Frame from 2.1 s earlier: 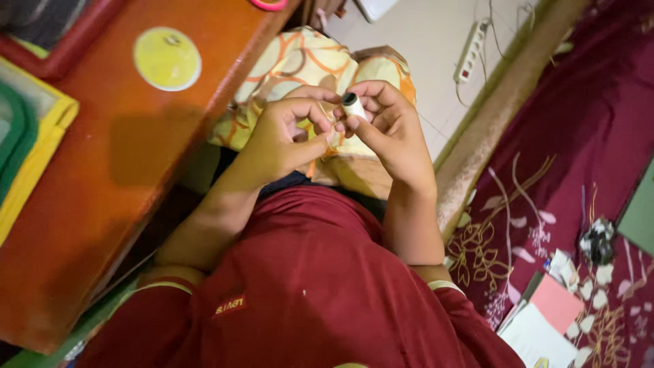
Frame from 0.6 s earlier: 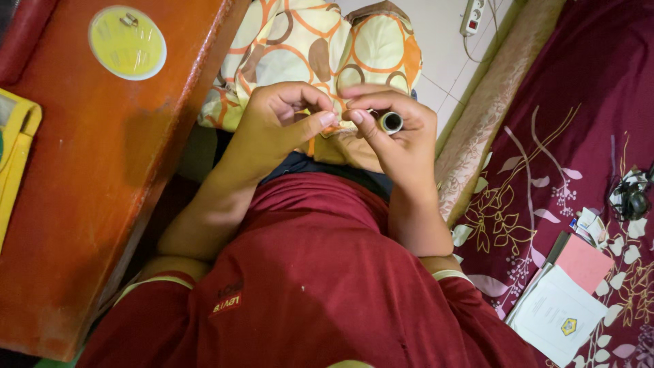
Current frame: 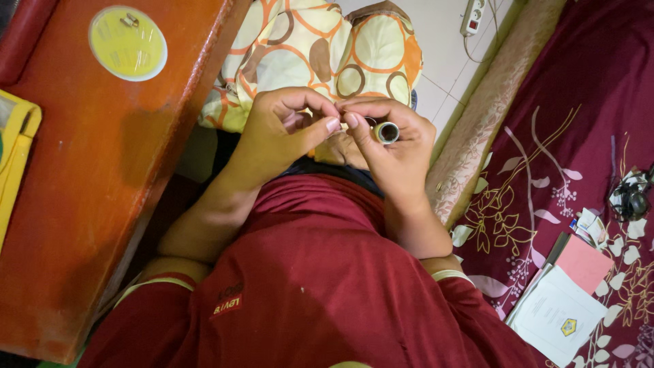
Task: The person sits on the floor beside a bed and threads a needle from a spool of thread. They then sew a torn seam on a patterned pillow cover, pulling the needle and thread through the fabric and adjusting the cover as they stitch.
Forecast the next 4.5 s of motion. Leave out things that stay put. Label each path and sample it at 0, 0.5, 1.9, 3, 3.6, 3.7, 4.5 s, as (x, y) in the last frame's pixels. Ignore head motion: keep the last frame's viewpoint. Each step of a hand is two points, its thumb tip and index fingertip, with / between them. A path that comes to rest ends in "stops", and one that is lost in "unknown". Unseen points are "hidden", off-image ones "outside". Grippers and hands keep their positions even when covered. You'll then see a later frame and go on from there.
spool of white thread: (386, 133) (377, 133) hidden (378, 131) (468, 150) (473, 152) (458, 147)
sewing needle: (340, 122) (337, 123) (339, 123) (338, 122) (409, 127) (414, 128) (404, 113)
left hand: (332, 124)/(336, 117) (327, 123)/(332, 115) (330, 122)/(335, 114) (330, 122)/(335, 114) (391, 134)/(396, 123) (395, 135)/(400, 124) (395, 115)/(393, 105)

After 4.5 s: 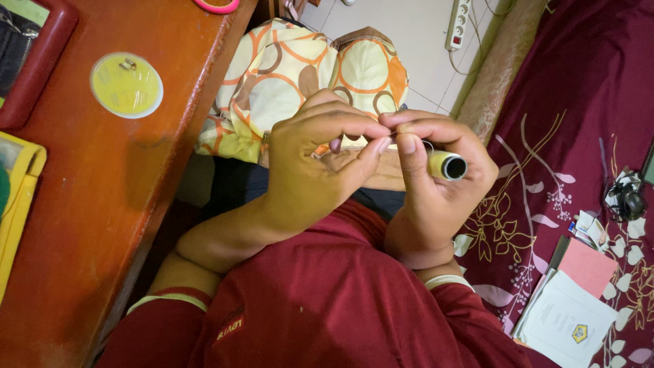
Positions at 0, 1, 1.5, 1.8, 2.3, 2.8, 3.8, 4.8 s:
spool of white thread: (447, 166) (439, 162) (439, 161) (438, 163) (442, 161) (442, 147) (437, 140) (435, 140)
right hand: (404, 129)/(404, 137) (395, 125)/(398, 130) (394, 126)/(396, 131) (393, 126)/(394, 131) (396, 129)/(395, 135) (395, 131)/(396, 133) (394, 131)/(391, 124) (393, 131)/(390, 126)

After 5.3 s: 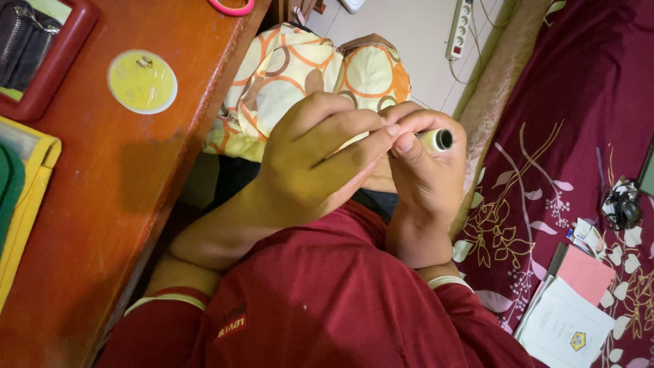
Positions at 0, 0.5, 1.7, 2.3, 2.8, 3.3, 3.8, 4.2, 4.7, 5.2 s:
spool of white thread: (436, 140) (425, 139) (403, 145) (389, 137) (363, 116) (345, 109) (341, 112) (341, 114) (339, 115) (343, 110)
left hand: (377, 146)/(384, 129) (372, 154)/(379, 135) (355, 136)/(353, 129) (341, 141)/(354, 105) (321, 90)/(325, 97) (305, 80)/(310, 88) (312, 83)/(313, 89) (313, 86)/(313, 93) stops
right hand: (404, 139)/(398, 133) (391, 135)/(388, 130) (371, 147)/(365, 146) (366, 136)/(359, 135) (349, 121)/(348, 101) (338, 116)/(343, 96) (327, 116)/(334, 107) (324, 114)/(331, 107) (324, 115)/(330, 106) (324, 105)/(335, 101)

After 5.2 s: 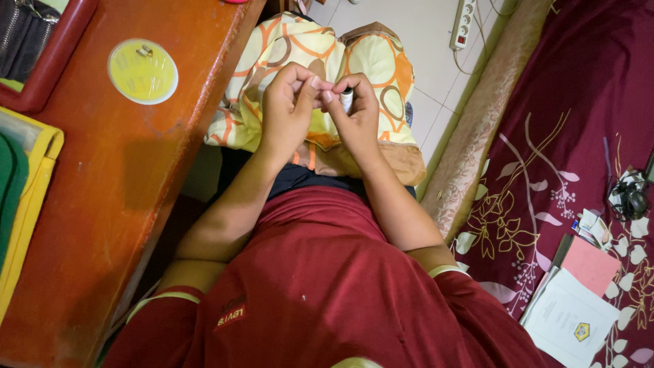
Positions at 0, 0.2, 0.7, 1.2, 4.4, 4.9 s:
spool of white thread: (345, 99) (346, 98) (347, 98) (333, 112) (325, 108) (325, 108)
left hand: (315, 78)/(317, 85) (316, 79)/(317, 85) (308, 73)/(312, 80) (288, 65)/(294, 72) (299, 150)/(298, 156) (287, 142)/(285, 148)
right hand: (326, 94)/(337, 90) (328, 90)/(339, 86) (343, 84)/(343, 82) (328, 86)/(332, 85) unknown

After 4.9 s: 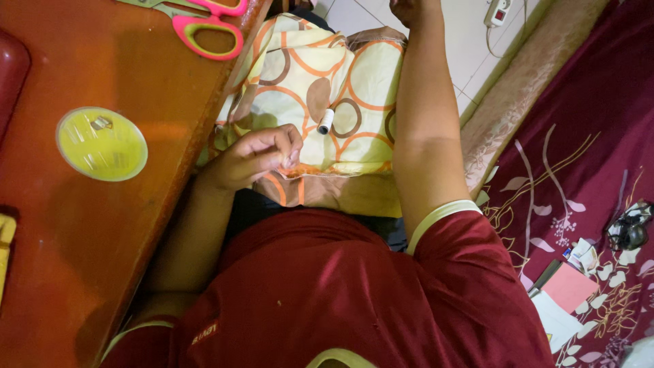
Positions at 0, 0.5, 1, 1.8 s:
left hand: (280, 159)/(279, 165) (269, 131)/(269, 134) (265, 116)/(268, 119) (288, 132)/(290, 137)

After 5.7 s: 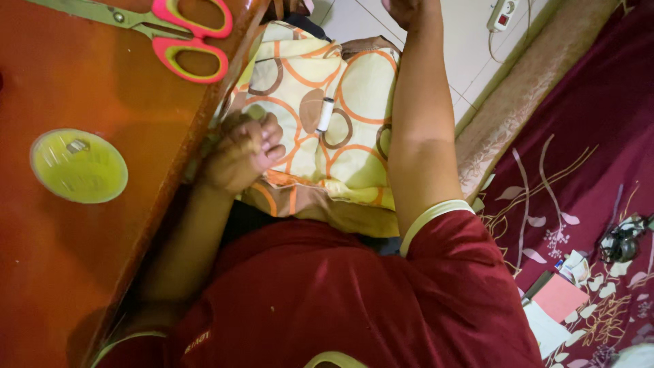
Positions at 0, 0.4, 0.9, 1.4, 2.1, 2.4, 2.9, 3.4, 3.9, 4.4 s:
pink-handled scissors: (153, 28) (153, 28) hidden hidden (378, 120) (368, 106) (358, 96) (353, 94) stops
left hand: (246, 150)/(250, 150) (233, 127)/(239, 130) (234, 108)/(239, 115) (237, 98)/(240, 106) (260, 94)/(257, 105) (297, 73)/(290, 80) (316, 59)/(311, 69) (320, 55)/(320, 68) stops

